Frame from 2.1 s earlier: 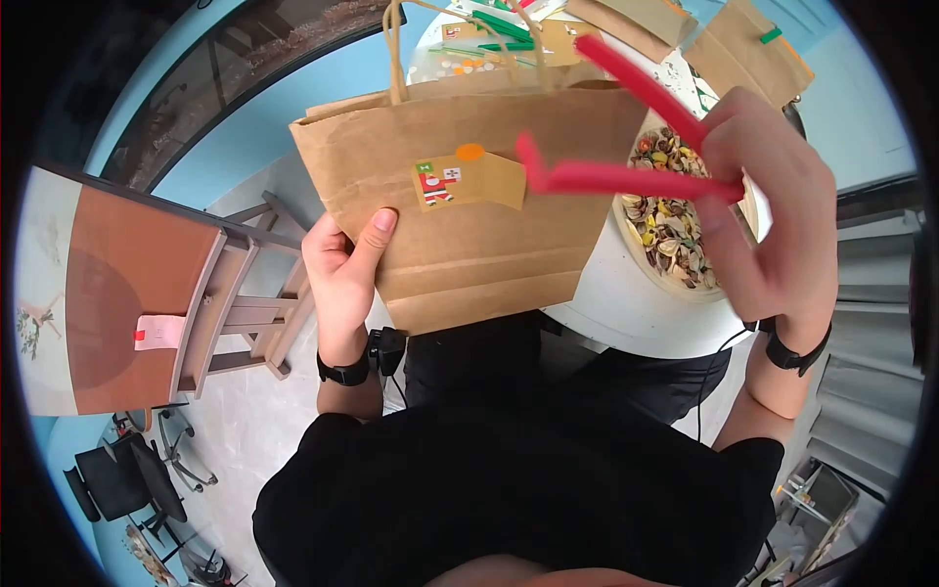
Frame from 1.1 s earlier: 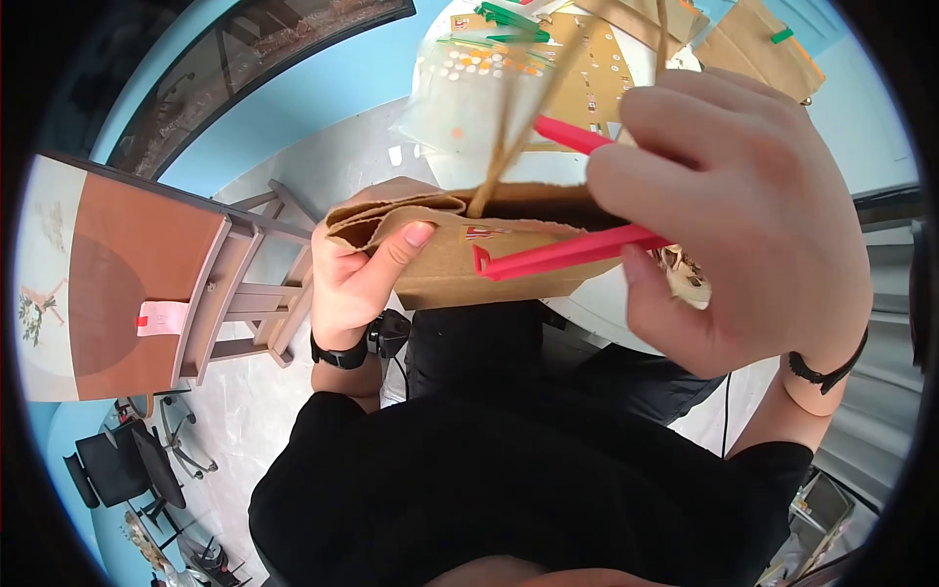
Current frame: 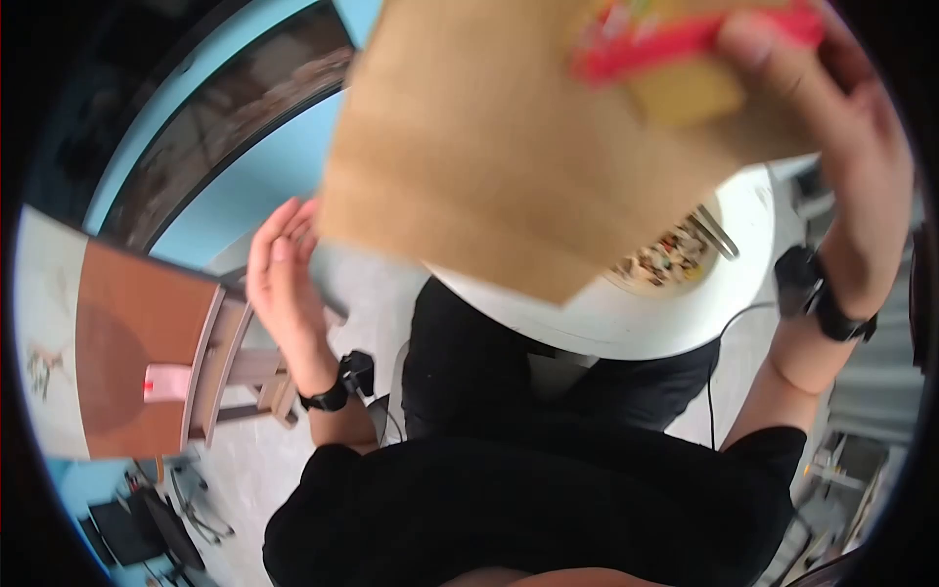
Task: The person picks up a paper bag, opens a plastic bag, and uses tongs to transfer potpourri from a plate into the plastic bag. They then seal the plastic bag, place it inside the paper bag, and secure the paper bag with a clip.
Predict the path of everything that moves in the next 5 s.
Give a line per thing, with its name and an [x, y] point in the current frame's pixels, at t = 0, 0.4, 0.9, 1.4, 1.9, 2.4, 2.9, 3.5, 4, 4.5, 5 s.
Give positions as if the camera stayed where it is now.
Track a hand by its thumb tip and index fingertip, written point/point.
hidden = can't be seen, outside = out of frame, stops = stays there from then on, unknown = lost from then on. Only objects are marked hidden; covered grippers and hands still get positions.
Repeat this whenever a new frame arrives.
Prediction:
brown paper bag with handles: [536, 132] [823, 103] [770, 138] [763, 136] [760, 166] stops
red sealing clip: [690, 40] [772, 88] [793, 104] [778, 122] [778, 122] [778, 122] [778, 122] hidden hidden hidden hidden
clear zip bag with orange dots: [425, 157] [425, 157] [425, 157] [425, 157] [426, 152] [430, 248] [476, 335] [576, 420] [726, 357] [779, 367] [751, 388]
metal tongs: [710, 229] [710, 229] [710, 229] [710, 229] [710, 229] [710, 229] [710, 229] [710, 229] [710, 229] [710, 229] [696, 204]
left hand: [282, 241]/[295, 204] [392, 231]/[404, 218] [437, 235]/[446, 230] [433, 236]/[438, 229] [434, 197]/[429, 191] [308, 272]/[330, 270] [421, 283]/[410, 272] [572, 419]/[571, 424] [699, 372]/[705, 361] [755, 366]/[767, 331] [727, 265]/[736, 247]

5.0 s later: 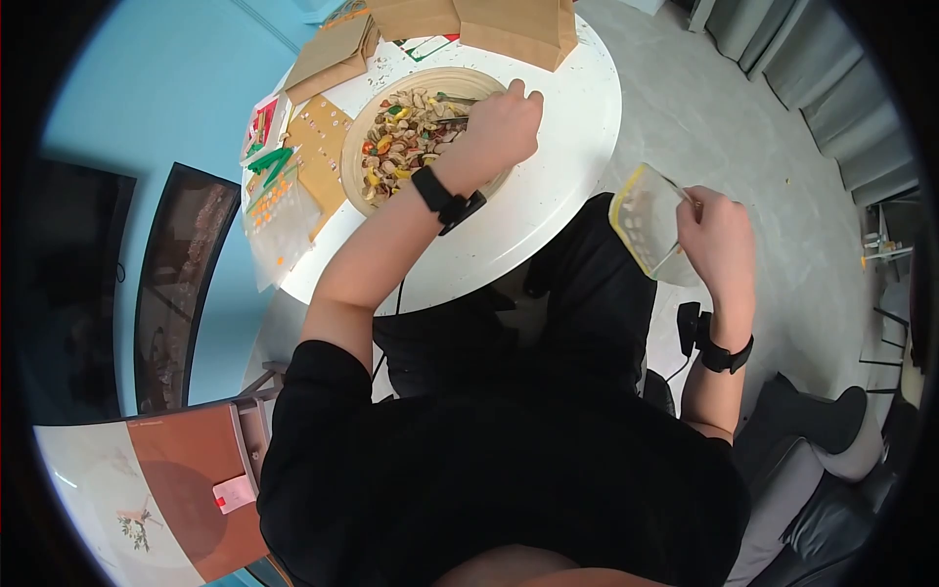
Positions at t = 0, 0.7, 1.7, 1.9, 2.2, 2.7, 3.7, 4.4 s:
clear zip bag with orange dots: [656, 225] [604, 210] [553, 85] [548, 104] [537, 98] [528, 102] [519, 91] [520, 99]
metal tongs: [461, 107] [413, 138] [399, 138] [402, 136] [381, 99] [413, 131] [416, 112] [400, 152]
left hand: [528, 129]/[527, 107] [391, 162]/[374, 151] [385, 157]/[368, 163] [388, 154]/[372, 159] [372, 118]/[356, 118] [390, 139]/[380, 134] [392, 128]/[384, 126] [384, 162]/[371, 160]
right hand: [693, 206]/[688, 200] [633, 186]/[630, 186] [558, 57]/[571, 70] [551, 70]/[563, 82] [543, 64]/[553, 82] [534, 70]/[542, 87] [517, 58]/[525, 61] [516, 65]/[529, 67]

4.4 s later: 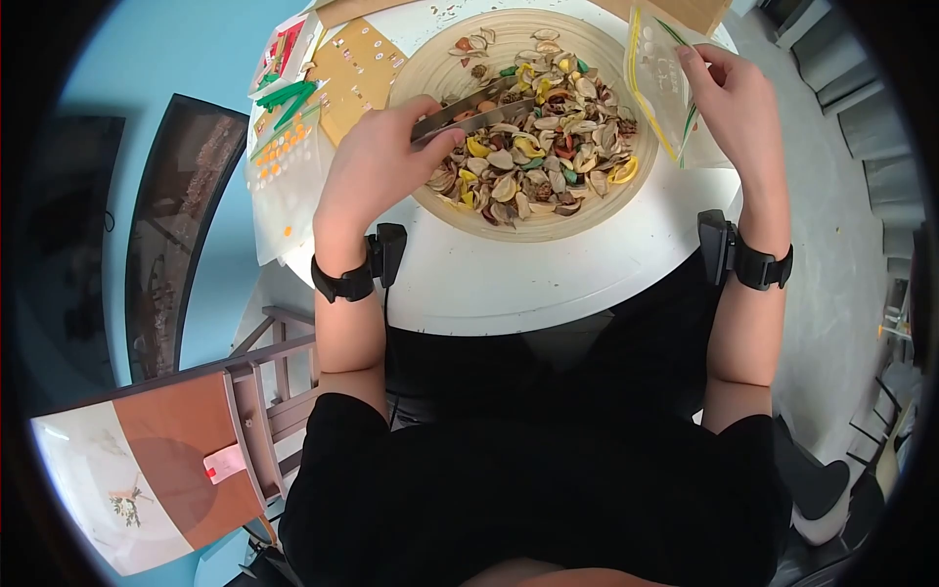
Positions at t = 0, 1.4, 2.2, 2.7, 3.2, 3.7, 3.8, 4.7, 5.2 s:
clear zip bag with orange dots: [669, 95] [648, 89] [653, 99] [644, 103] [658, 90] [662, 98] [662, 99] [684, 96] [678, 96]
metal tongs: [472, 113] [421, 101] [447, 116] [544, 85] [493, 109] [482, 125] [482, 121] [540, 108] [500, 105]
left hand: [457, 130]/[435, 122] [402, 128]/[380, 118] [427, 140]/[408, 132] [504, 114]/[482, 92] [472, 131]/[447, 115] [465, 147]/[442, 138] [462, 142]/[440, 134] [511, 129]/[482, 112] [486, 124]/[463, 121]
right hand: [685, 52]/[687, 57] [658, 40]/[663, 53] [666, 58]/[670, 63] [660, 57]/[660, 63] [672, 47]/[673, 55] [675, 55]/[675, 63] [676, 56]/[678, 63] [701, 52]/[698, 60] [695, 54]/[692, 59]

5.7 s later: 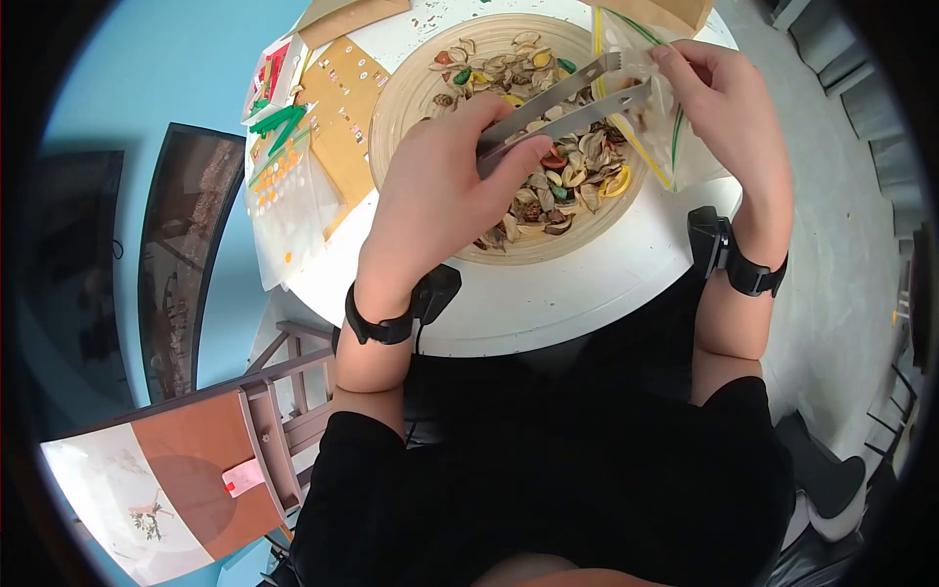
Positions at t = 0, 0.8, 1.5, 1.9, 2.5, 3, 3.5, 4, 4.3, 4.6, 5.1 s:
clear zip bag with orange dots: [647, 106] [662, 98] [648, 106] [667, 98] [666, 97] [668, 97] [661, 96] stops
metal tongs: [560, 109] [445, 110] [565, 103] [425, 103] [437, 227] [404, 130] [444, 106] [513, 78] [460, 84] [466, 104] [459, 111]
left hand: [528, 143]/[503, 135] [434, 131]/[411, 140] [537, 137]/[510, 128] [411, 139]/[392, 145] [418, 244]/[411, 231] [395, 165]/[377, 158] [437, 130]/[413, 126] [488, 121]/[463, 120] [458, 120]/[429, 119] [464, 137]/[431, 125] [456, 128]/[440, 128]
right hand: [661, 51]/[667, 60] [681, 53]/[681, 57] [665, 52]/[670, 58] [681, 51]/[681, 55] [683, 47]/[679, 52] [682, 47]/[680, 52] [675, 46]/[674, 53] [666, 47]/[668, 49] [682, 47]/[678, 53] [682, 48]/[680, 54] [675, 51]/[673, 55]

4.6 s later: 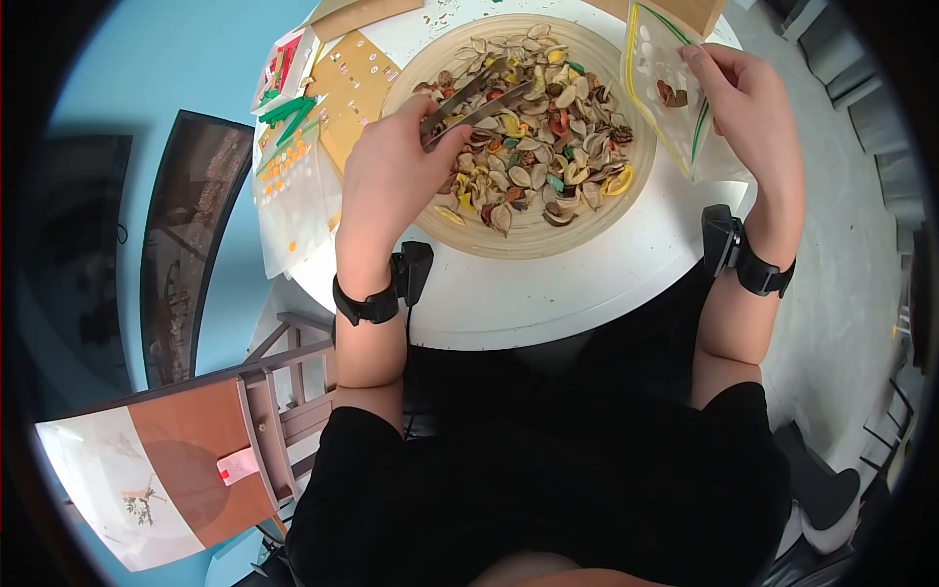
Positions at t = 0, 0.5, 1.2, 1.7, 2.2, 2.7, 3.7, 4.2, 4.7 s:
metal tongs: [474, 100] [467, 106] [470, 64] [458, 95] [482, 82] [475, 73] [490, 96] [539, 87] [442, 105]
left hand: [471, 132]/[439, 119] [463, 122]/[448, 122] [459, 105]/[440, 111] [448, 120]/[423, 121] [466, 119]/[451, 116] [470, 108]/[446, 103] [479, 123]/[459, 123] [517, 125]/[493, 112] [434, 130]/[411, 137]
right hand: [687, 51]/[686, 58] [680, 54]/[679, 58] [686, 51]/[684, 55] [685, 55]/[683, 59] [679, 53]/[680, 59] [683, 53]/[684, 59] [680, 55]/[680, 61] [664, 55]/[669, 63] [675, 55]/[675, 64]

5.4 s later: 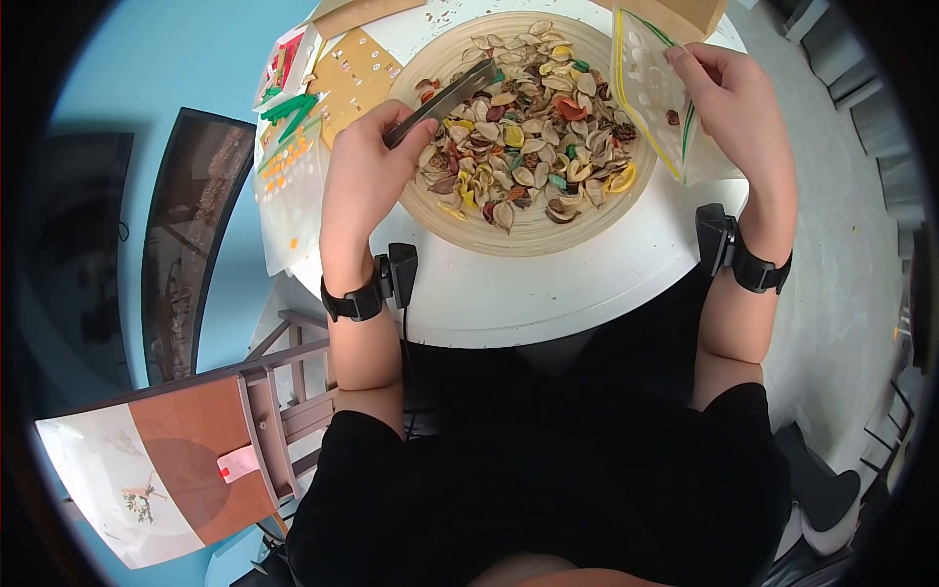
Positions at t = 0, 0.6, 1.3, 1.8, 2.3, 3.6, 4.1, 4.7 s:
metal tongs: [442, 100] [497, 74] [486, 91] [505, 77] [498, 104] [505, 89] [497, 97] [498, 75]
left hand: [433, 125]/[416, 137] [492, 111]/[469, 107] [478, 112]/[461, 114] [502, 117]/[473, 107] [490, 130]/[462, 122] [500, 120]/[473, 114] [489, 125]/[459, 116] [493, 109]/[472, 111]

